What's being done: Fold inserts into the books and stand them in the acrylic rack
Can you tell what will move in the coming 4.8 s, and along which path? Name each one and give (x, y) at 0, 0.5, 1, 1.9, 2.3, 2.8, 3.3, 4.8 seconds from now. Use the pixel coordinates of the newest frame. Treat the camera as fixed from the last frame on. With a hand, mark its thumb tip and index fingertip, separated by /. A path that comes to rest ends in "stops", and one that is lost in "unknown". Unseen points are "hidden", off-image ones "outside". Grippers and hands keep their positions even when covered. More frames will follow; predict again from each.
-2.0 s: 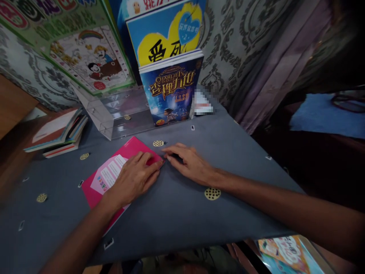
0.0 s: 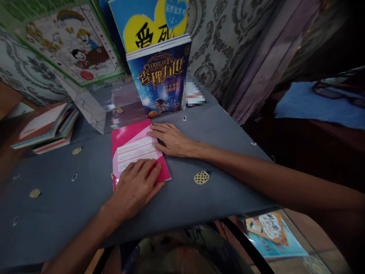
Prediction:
left hand: (163, 178)/(160, 166) (160, 175)/(163, 172) (159, 174)/(164, 175) (162, 185)/(169, 179) (162, 190)/(166, 182) (152, 153)/(155, 142) (155, 136)/(153, 123) (112, 208)/(125, 192)
right hand: (153, 145)/(146, 135) (163, 156)/(155, 158) (163, 159)/(156, 162) (162, 166)/(156, 167) (162, 176)/(155, 170) (163, 176)/(158, 174) stops

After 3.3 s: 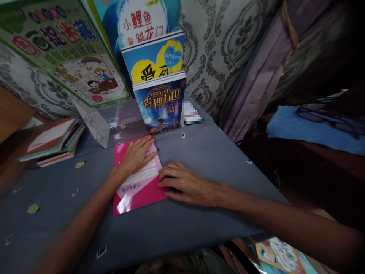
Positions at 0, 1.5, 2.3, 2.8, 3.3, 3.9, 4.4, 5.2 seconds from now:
left hand: (155, 152)/(154, 140) (112, 226)/(126, 209) (120, 158)/(123, 149) stops
right hand: (163, 193)/(158, 191) (162, 195)/(157, 189) (154, 186)/(147, 175) (146, 151)/(143, 142) (145, 153)/(143, 142) (146, 158)/(143, 144) (144, 196)/(138, 171) (147, 212)/(135, 189)

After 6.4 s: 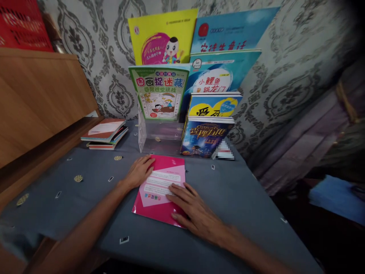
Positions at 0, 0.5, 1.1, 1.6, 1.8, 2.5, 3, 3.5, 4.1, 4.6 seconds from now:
pink picture puzzle book: (162, 186) (162, 186) (162, 188) (159, 194) (159, 198) (160, 222) (162, 217) (175, 176) (169, 190) (168, 192)
left hand: (152, 167)/(155, 160) (151, 166)/(153, 159) (152, 167)/(154, 160) (153, 169)/(156, 161) (154, 170)/(158, 163) (163, 185)/(170, 177) (164, 184)/(170, 180) (154, 166)/(162, 170) (157, 166)/(154, 157) (154, 169)/(157, 163)
right hand: (172, 215)/(164, 198) (174, 199)/(169, 183) (174, 177)/(171, 165) (176, 187)/(174, 173) (177, 194)/(174, 178) (170, 266)/(161, 232) (164, 248)/(149, 229) (196, 146)/(183, 148) (179, 165)/(180, 164) (169, 171)/(162, 161)

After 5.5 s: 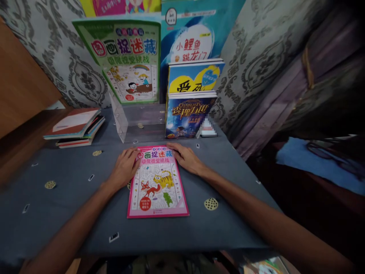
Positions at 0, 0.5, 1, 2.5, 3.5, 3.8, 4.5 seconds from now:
pink picture puzzle book: (156, 179) (156, 179) (156, 179) (156, 179) (152, 168) (146, 166) (138, 154)
left hand: (139, 158)/(141, 152) (167, 187)/(176, 180) (168, 211)/(188, 215) (140, 161)/(143, 151) (132, 147)/(133, 147) (119, 142)/(127, 144) (109, 141)/(119, 139)
right hand: (173, 151)/(164, 144) (169, 156)/(164, 146) (170, 157)/(163, 150) (163, 212)/(158, 178) (169, 174)/(167, 157) (164, 162)/(161, 150) (163, 153)/(161, 145)

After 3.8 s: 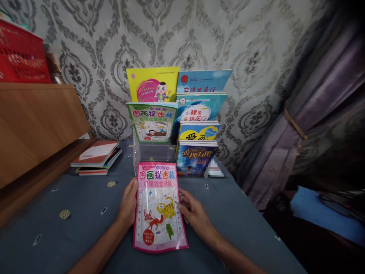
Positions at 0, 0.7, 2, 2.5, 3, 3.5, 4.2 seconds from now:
pink picture puzzle book: (159, 204) (154, 192) (145, 169) (150, 171) (146, 172) (145, 172) (151, 157)
left hand: (139, 178)/(143, 179) (133, 178)/(137, 175) (135, 179)/(136, 173) (140, 181)/(143, 174) (142, 184)/(142, 177) (142, 182)/(139, 177) (143, 164)/(139, 158)
right hand: (176, 202)/(172, 188) (175, 193)/(173, 184) (165, 174)/(162, 171) (165, 178)/(163, 174) (165, 179)/(162, 173) (166, 179)/(162, 172) (166, 166)/(163, 154)

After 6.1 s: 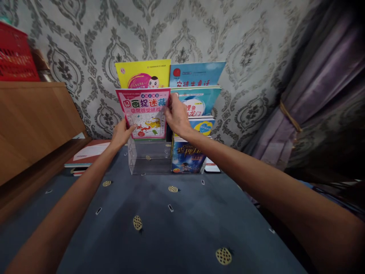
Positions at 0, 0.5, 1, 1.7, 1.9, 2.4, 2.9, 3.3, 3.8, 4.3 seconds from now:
right hand: (165, 108)/(162, 97) (167, 111)/(162, 103) (171, 109)/(168, 89) (160, 121)/(157, 104) (160, 123)/(155, 108) (160, 128)/(155, 114) (152, 160)/(144, 148) (155, 188)/(147, 176) (159, 191)/(152, 183) (159, 192)/(151, 187)

